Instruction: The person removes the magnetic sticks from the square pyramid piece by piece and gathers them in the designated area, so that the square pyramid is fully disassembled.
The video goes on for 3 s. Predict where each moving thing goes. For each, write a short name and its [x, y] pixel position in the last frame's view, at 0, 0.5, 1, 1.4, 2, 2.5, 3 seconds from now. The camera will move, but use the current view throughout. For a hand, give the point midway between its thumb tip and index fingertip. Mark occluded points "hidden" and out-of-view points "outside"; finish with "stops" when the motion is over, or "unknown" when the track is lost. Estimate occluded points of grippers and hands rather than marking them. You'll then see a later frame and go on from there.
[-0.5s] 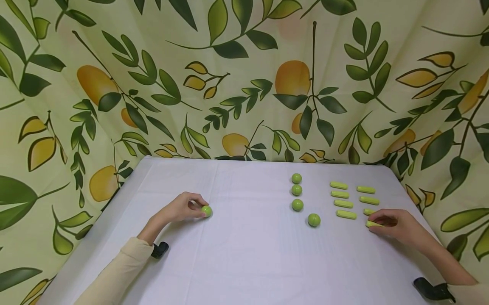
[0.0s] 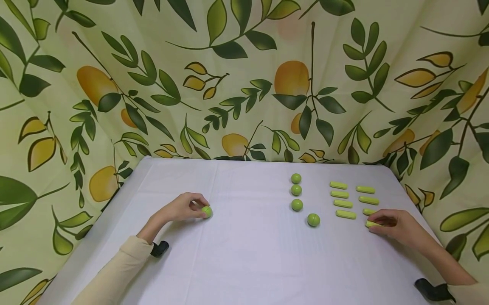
green magnetic ball: [207, 212] [221, 214] [242, 216] [260, 211] [284, 215] [286, 216] hidden
left hand: [208, 214] [222, 215] [244, 218] [262, 213] [286, 217] [288, 217] unknown

